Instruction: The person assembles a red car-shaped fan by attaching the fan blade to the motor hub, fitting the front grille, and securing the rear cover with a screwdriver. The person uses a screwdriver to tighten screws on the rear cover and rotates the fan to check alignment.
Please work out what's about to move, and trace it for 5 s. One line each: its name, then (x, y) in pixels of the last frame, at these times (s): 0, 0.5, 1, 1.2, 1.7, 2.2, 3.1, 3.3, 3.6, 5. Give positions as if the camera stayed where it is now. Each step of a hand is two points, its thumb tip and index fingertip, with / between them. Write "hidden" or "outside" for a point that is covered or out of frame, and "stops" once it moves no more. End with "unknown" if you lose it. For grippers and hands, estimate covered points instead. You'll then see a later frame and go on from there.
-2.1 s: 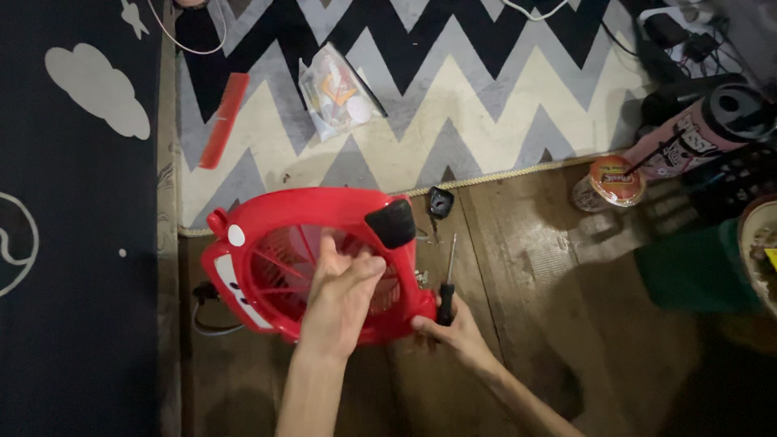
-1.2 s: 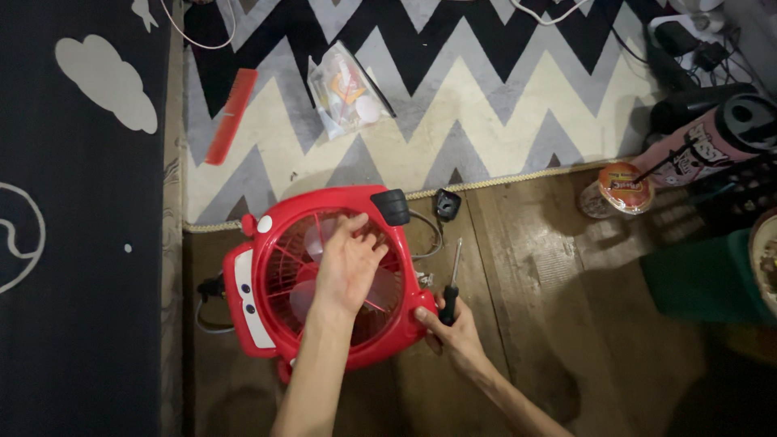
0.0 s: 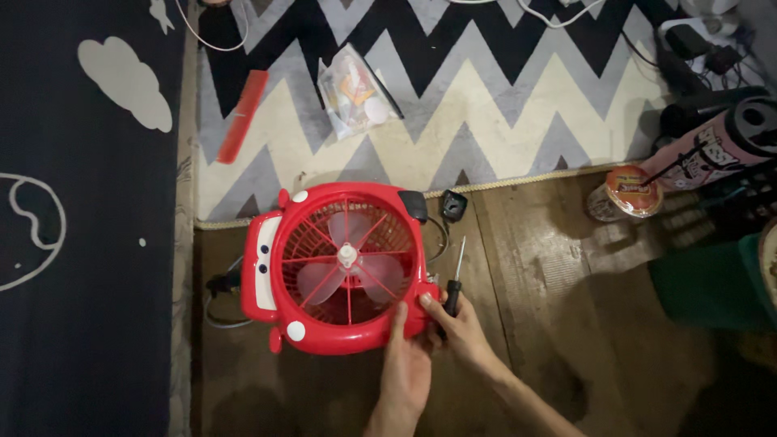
red car-shaped fan: (342, 267) (339, 266) (338, 265) (339, 267) (338, 268) (340, 268) (339, 268) (338, 266) (338, 264) (350, 233)
black-handled screwdriver: (454, 288) (474, 258) (470, 193) (493, 205) (494, 252) (468, 255) (472, 269) (477, 295) (456, 336) (478, 264)
black plastic wheel piece: (453, 205) (453, 205) (463, 200) (462, 211) (463, 273) (431, 306) (423, 303) (422, 301) (421, 299) (337, 201)
left hand: (399, 308)/(416, 297) (393, 312)/(404, 295) (391, 313)/(406, 299) (394, 313)/(407, 300) (396, 313)/(406, 299) (402, 316)/(417, 308) (417, 318)/(411, 303) (415, 316)/(406, 299) (410, 316)/(411, 301) (347, 238)/(325, 190)
right hand: (426, 299)/(438, 307) (452, 266)/(465, 272) (453, 207)/(467, 194) (458, 216)/(474, 207) (463, 276)/(480, 269) (438, 304)/(442, 277) (433, 299)/(448, 289) (451, 312)/(461, 301) (435, 321)/(444, 313) (429, 246)/(447, 253)

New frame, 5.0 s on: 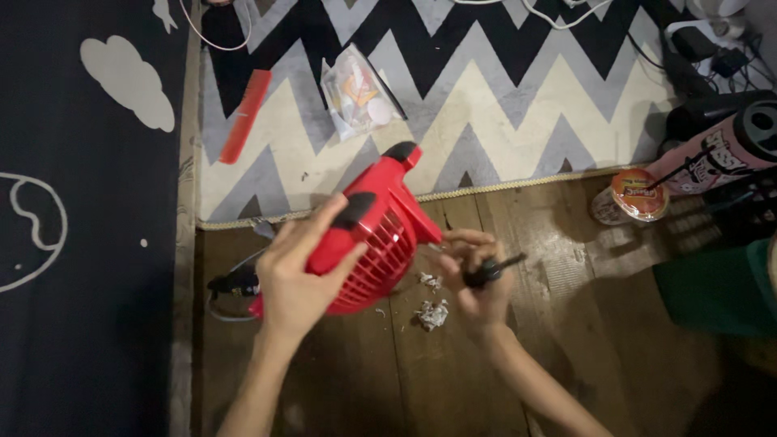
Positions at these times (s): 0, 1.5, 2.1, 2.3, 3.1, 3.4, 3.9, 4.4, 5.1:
red car-shaped fan: (362, 240) (406, 302) (389, 301) (384, 301) (387, 300) (393, 302) (393, 305) (393, 303) (396, 291)
black-handled screwdriver: (488, 271) (512, 264) (427, 270) (397, 269) (362, 251) (364, 256) (354, 255) (347, 242) (348, 239)
left hand: (358, 245)/(338, 197) (331, 270)/(335, 254) (337, 273)/(334, 241) (337, 273)/(331, 242) (341, 268)/(332, 235) (344, 270)/(336, 237) (342, 270)/(333, 239) (335, 258)/(328, 233) (338, 260)/(333, 241)
right hand: (439, 253)/(457, 260) (523, 266)/(502, 266) (432, 288)/(429, 258) (405, 286)/(401, 265) (384, 272)/(365, 247) (374, 260)/(374, 236) (370, 274)/(368, 254) (351, 258)/(358, 232) (352, 252)/(351, 231)

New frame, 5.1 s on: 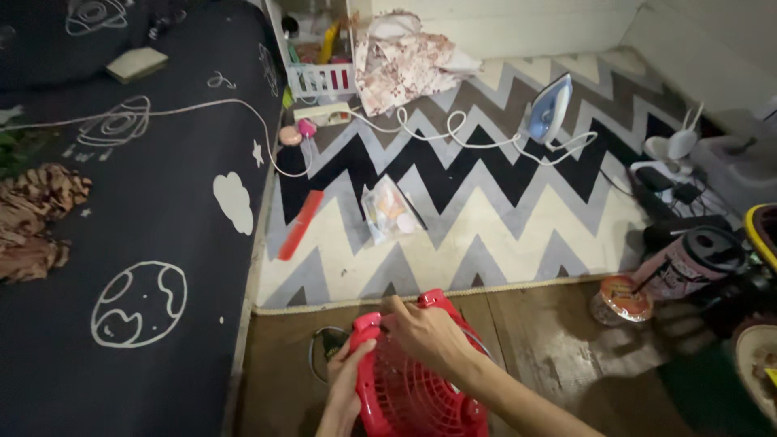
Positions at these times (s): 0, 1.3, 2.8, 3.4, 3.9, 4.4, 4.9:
red car-shaped fan: (419, 374) (422, 390) (425, 394) stops
right hand: (388, 333)/(388, 317) (401, 314)/(409, 312) (396, 342)/(396, 305) (401, 337)/(399, 312) (406, 325)/(407, 302) (398, 330)/(396, 302) (398, 337)/(396, 318)

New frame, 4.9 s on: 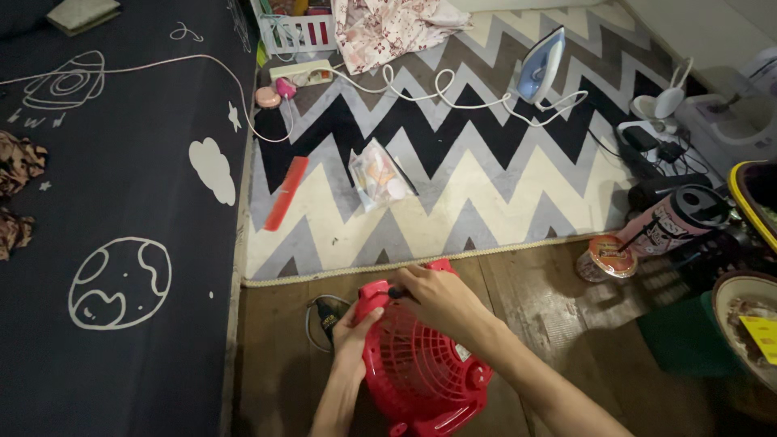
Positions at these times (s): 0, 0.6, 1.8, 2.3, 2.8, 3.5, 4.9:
right hand: (400, 299)/(397, 280) (396, 304)/(397, 267) (401, 290)/(397, 269) (408, 300)/(400, 277) (396, 300)/(400, 261) (398, 297)/(394, 265) (385, 291)/(399, 268)

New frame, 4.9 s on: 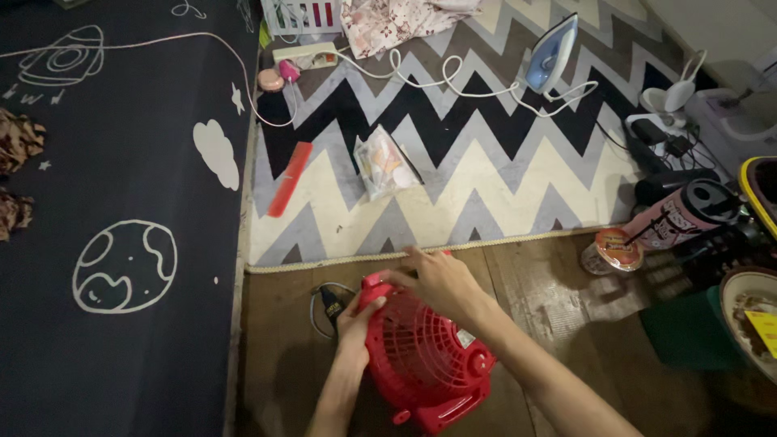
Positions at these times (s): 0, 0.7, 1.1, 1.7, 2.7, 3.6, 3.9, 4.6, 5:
red car-shaped fan: (425, 346) (430, 334) (427, 331) (438, 307) (444, 310) (442, 335) (437, 332) (423, 320) (414, 305)
black-handled screwdriver: (402, 280) (505, 260) (508, 291) (512, 342) (537, 243) (472, 244) (470, 239) (502, 228) (525, 271)
black plastic wheel piece: hidden hidden hidden hidden (344, 315) (364, 384) (359, 377) (366, 397) (357, 382)
left hand: (381, 302)/(370, 288) (377, 301)/(374, 287) (369, 290)/(363, 283) (357, 293)/(373, 298) (336, 317)/(342, 296) (384, 356)/(375, 327) (391, 322)/(375, 301) (362, 312)/(354, 310) (358, 297)/(347, 295)
right hand: (392, 279)/(405, 257) (525, 232)/(511, 240) (480, 393)/(474, 389) (496, 364)/(499, 323) (512, 257)/(511, 253) (462, 272)/(455, 261) (456, 266)/(449, 256) (473, 239)/(472, 218) (495, 269)/(496, 263)

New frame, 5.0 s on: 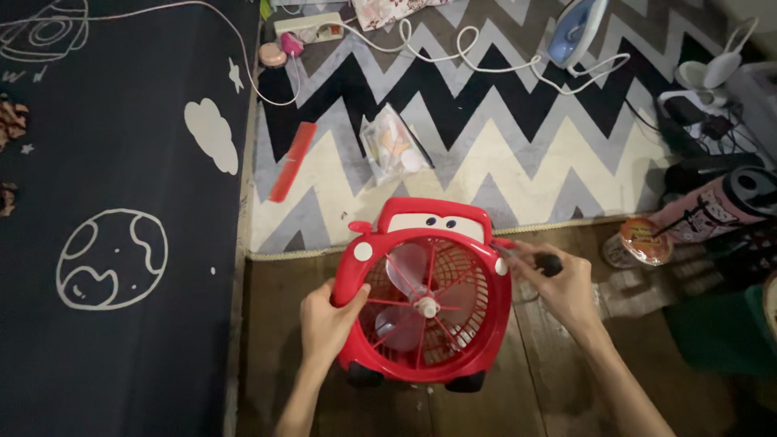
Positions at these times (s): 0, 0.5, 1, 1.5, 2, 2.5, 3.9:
red car-shaped fan: (425, 296) (431, 308) (434, 287) (469, 305) (500, 319) (530, 334) (455, 324)
black-handled screwdriver: (548, 263) (570, 253) (527, 367) hidden hidden hidden hidden
black plastic wheel piece: (363, 375) (362, 384) (378, 377) (377, 356) hidden hidden hidden
left hand: (365, 287)/(353, 284) (365, 293)/(361, 291) (367, 282)/(366, 289) (402, 288)/(406, 289) (436, 302)/(446, 301) (520, 329)/(460, 274) (394, 316)/(411, 296)
right hand: (514, 260)/(516, 253) (545, 248)/(558, 241) (504, 311)/(492, 308) (512, 299)/(487, 301) (529, 319)/(501, 323) (542, 317)/(512, 323) (528, 292)/(523, 291)

